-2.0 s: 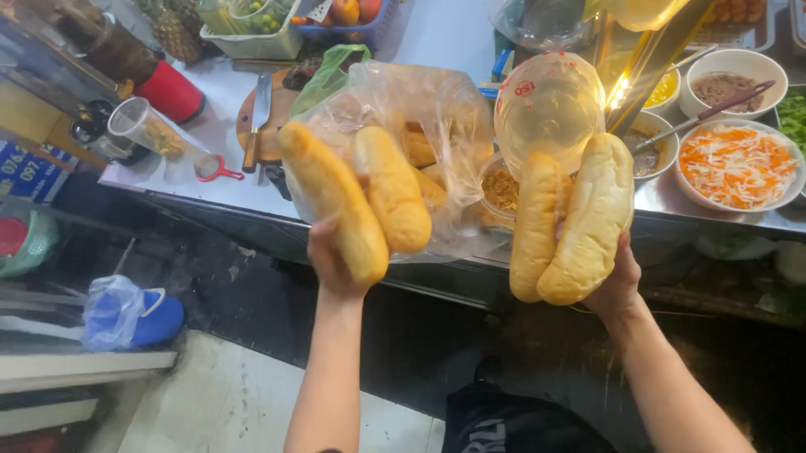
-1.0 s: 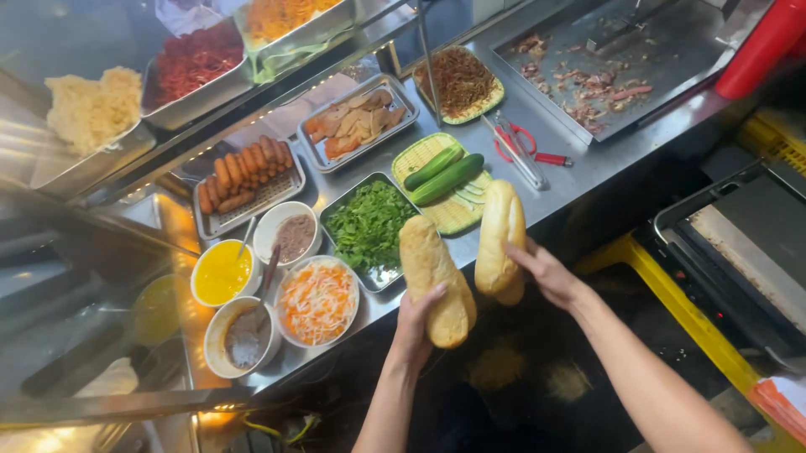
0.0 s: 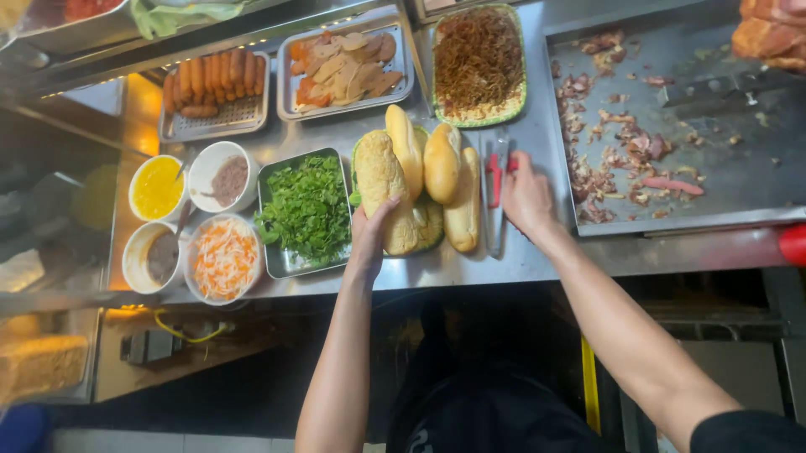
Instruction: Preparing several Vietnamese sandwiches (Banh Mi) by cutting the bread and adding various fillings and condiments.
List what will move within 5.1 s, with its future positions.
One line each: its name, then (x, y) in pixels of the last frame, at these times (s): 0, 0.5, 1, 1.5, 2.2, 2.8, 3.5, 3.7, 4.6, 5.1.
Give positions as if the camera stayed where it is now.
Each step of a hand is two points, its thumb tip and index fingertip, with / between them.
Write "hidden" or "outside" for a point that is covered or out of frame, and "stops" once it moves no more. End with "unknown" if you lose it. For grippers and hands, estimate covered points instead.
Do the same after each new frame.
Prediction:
baguette roll: (384, 189) (451, 264) (473, 290) (505, 279) (446, 239) (378, 266) (224, 333) (194, 353) (323, 404) (361, 333)
red-handled scissors: (496, 166) (496, 166) (494, 170) (549, 167) (472, 289) (497, 268) (387, 379) (343, 447) outside (388, 391)
left hand: (391, 200)/(393, 189) (445, 257)/(457, 250) (472, 283)/(485, 271) (505, 266)/(519, 262) (434, 239)/(470, 220) (365, 265)/(376, 242) (184, 359)/(223, 312) (134, 374)/(185, 330) (289, 397)/(324, 363) (338, 328)/(356, 293)
right hand: (506, 183)/(509, 165) (510, 198)/(509, 170) (526, 188)/(516, 170) (569, 198)/(567, 169) (492, 279)/(487, 241) (491, 300)/(489, 264) (387, 417)/(374, 389) outside outside (386, 414)/(369, 412)

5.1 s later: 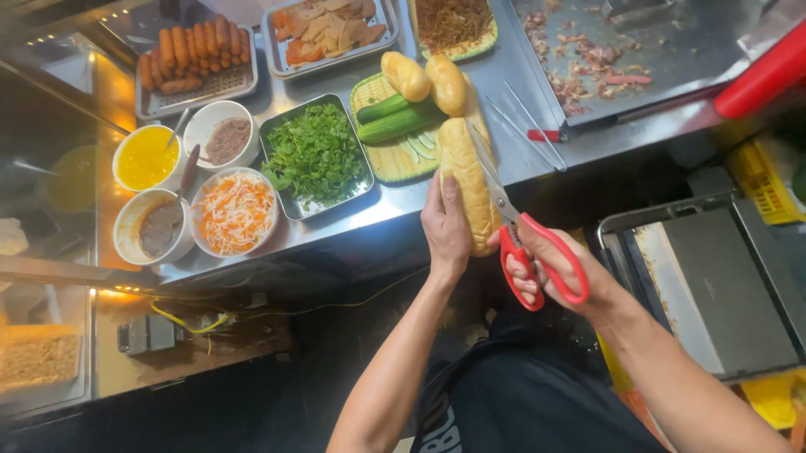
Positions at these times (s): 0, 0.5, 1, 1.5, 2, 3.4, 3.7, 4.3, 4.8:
baguette roll: (469, 185) (530, 151) (515, 106) stops
baguette roll: (446, 84) (446, 84) (465, 74) (365, 153) (343, 173) (396, 196) (430, 183) (517, 130) (469, 92)
baguette roll: (476, 120) (476, 120) (476, 120) (476, 120) (476, 120) (476, 120) (476, 120) (466, 106) (458, 108)
red-handled scissors: (513, 219) (574, 133) (530, 114) (490, 209) (463, 274) (440, 251) (464, 215) (549, 119) (503, 74)
left hand: (450, 177)/(452, 158) (501, 110)/(490, 110) (483, 88)/(444, 84) (322, 152)/(362, 125) (293, 177)/(319, 156) (362, 204)/(372, 180) (398, 180)/(393, 158) (480, 117)/(442, 122) (452, 124)/(457, 117)
right hand: (526, 222)/(495, 246) (545, 159)/(548, 135) (521, 131)/(544, 114) (504, 221)/(480, 224) (477, 285)/(457, 297) (453, 256)/(428, 277) (465, 230)/(453, 247) (530, 143)/(536, 125) (493, 98)/(503, 87)

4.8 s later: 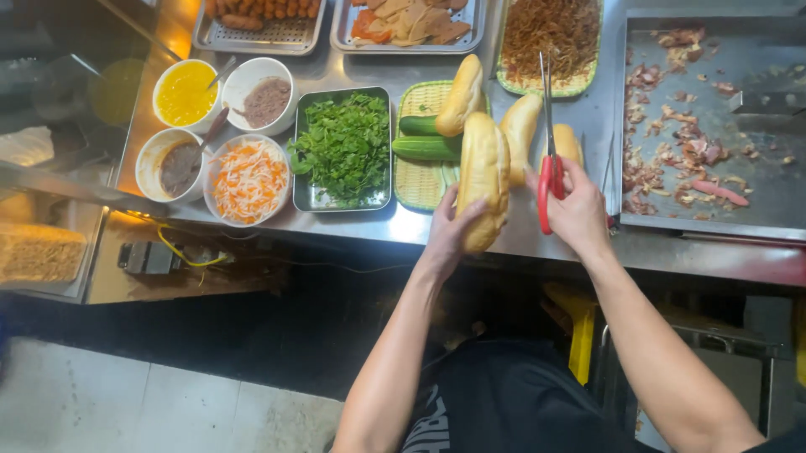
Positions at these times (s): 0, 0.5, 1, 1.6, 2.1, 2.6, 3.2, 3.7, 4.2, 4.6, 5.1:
baguette roll: (484, 180) (374, 168) (384, 216) (346, 213) (369, 241) (403, 234) (544, 188) (538, 143) stops
baguette roll: (461, 94) (461, 94) (461, 94) (461, 94) (461, 94) (461, 94) (462, 94) (422, 141) (356, 155) (376, 200) (368, 223)
red-handled scissors: (550, 157) (421, 340) (372, 351) (344, 394) (356, 359) (392, 332) (581, 213) (540, 204) (394, 342) (367, 353) (352, 357)
left hand: (467, 200)/(481, 184) (329, 152)/(375, 140) (339, 200)/(371, 180) (293, 216)/(329, 184) (324, 254)/(332, 209) (376, 246)/(374, 202) (495, 116)/(468, 92) (398, 138)/(426, 125) (305, 154)/(341, 134) (321, 210)/(355, 192) (318, 243)/(345, 215)
right hand: (527, 183)/(546, 167) (453, 347)/(436, 337) (405, 342)/(397, 327) (399, 361)/(378, 360) (385, 346)/(389, 336) (430, 318)/(408, 319) (539, 230)/(551, 210) (524, 223)/(532, 205) (430, 339)/(414, 334) (394, 339)/(395, 330) (406, 326)/(385, 332)

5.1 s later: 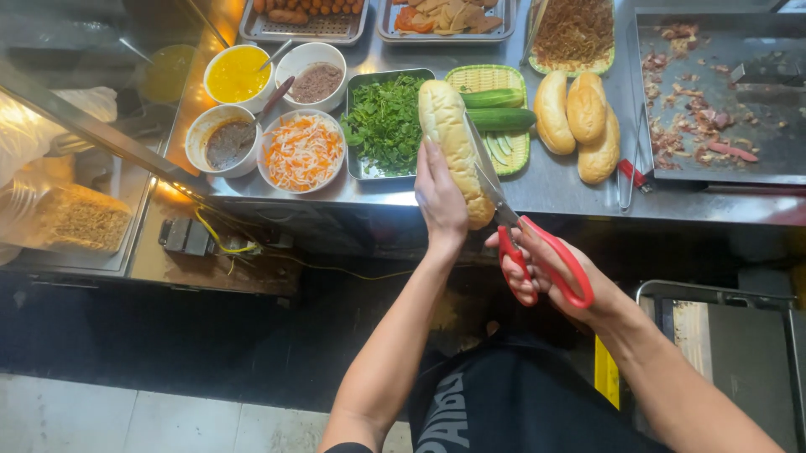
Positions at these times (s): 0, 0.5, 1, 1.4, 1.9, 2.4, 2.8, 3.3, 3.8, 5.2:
baguette roll: (456, 154) (455, 152) (491, 144) (460, 156) (336, 227) (87, 361) outside outside outside outside
red-handled scissors: (509, 218) (498, 213) (538, 196) (570, 177) (547, 142) stops
left hand: (434, 148)/(446, 135) (438, 147)/(450, 138) (476, 133)/(476, 128) (464, 151)/(441, 145) (336, 257)/(303, 231) (54, 404)/(24, 383) outside outside outside outside
right hand: (523, 225)/(491, 244) (506, 229)/(483, 236) (540, 218)/(528, 232) (564, 198)/(585, 181) (354, 244)/(339, 179) (98, 345)/(67, 297) outside outside outside outside

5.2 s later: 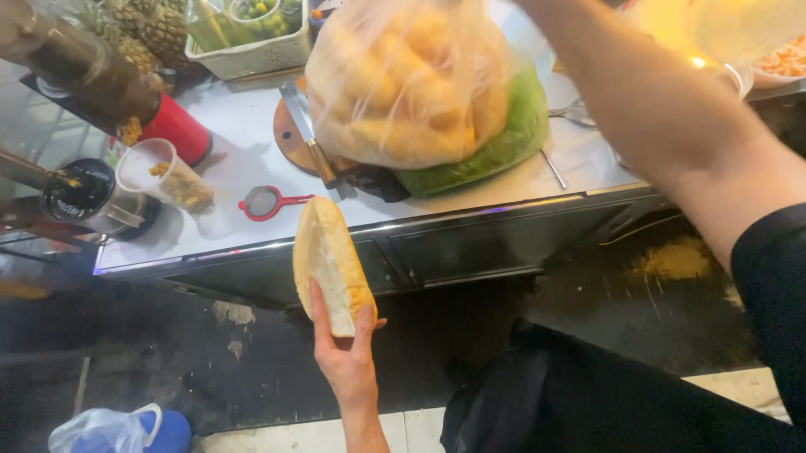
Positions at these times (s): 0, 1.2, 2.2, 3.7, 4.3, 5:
baguette roll: (332, 267) (636, 200) outside outside outside outside
clear plastic bag of bread rolls: (405, 78) (496, 81) stops
long metal spoon: (552, 167) outside outside hidden outside outside
left hand: (370, 308)/(317, 279) (641, 276)/(603, 219) outside (805, 20)/outside outside outside
right hand: (405, 11)/(430, 6) outside outside outside outside outside

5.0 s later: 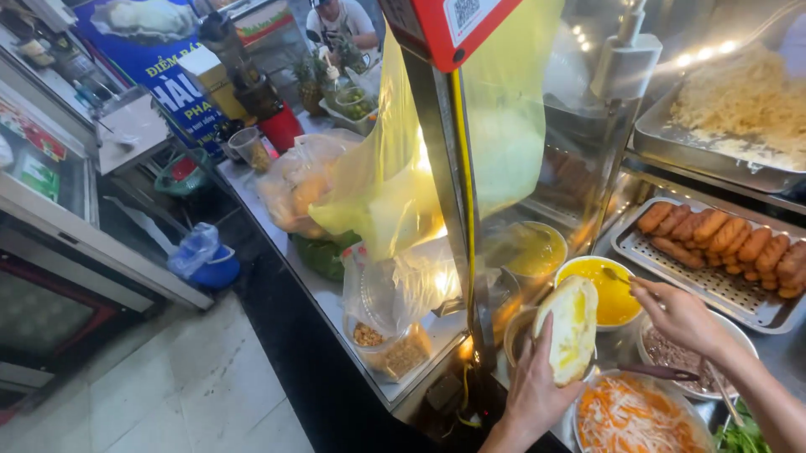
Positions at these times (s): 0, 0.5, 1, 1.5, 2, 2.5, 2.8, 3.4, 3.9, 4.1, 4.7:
baguette roll: (567, 330) (574, 336) (596, 358) (601, 356) (623, 347) (663, 324) (674, 342) (718, 400) outside outside outside
long metal spoon: (720, 390) (712, 363) (752, 358) (714, 383) (776, 394) (711, 438) (782, 409) (777, 391) outside stops
long metal spoon: (626, 281) (615, 298) stops
left hand: (583, 382)/(544, 310) (593, 401)/(551, 323) (607, 418)/(574, 344) (608, 419)/(579, 342) (632, 402)/(604, 325) (659, 389)/(639, 300) (660, 412)/(649, 321) outside/(700, 380) outside outside outside
right hand: (636, 294)/(637, 281) (710, 403)/(725, 358) (749, 367)/(747, 357) (706, 394)/(699, 382) (786, 403)/(761, 391) outside (801, 427)/(775, 416) (761, 399)/(765, 385) unknown

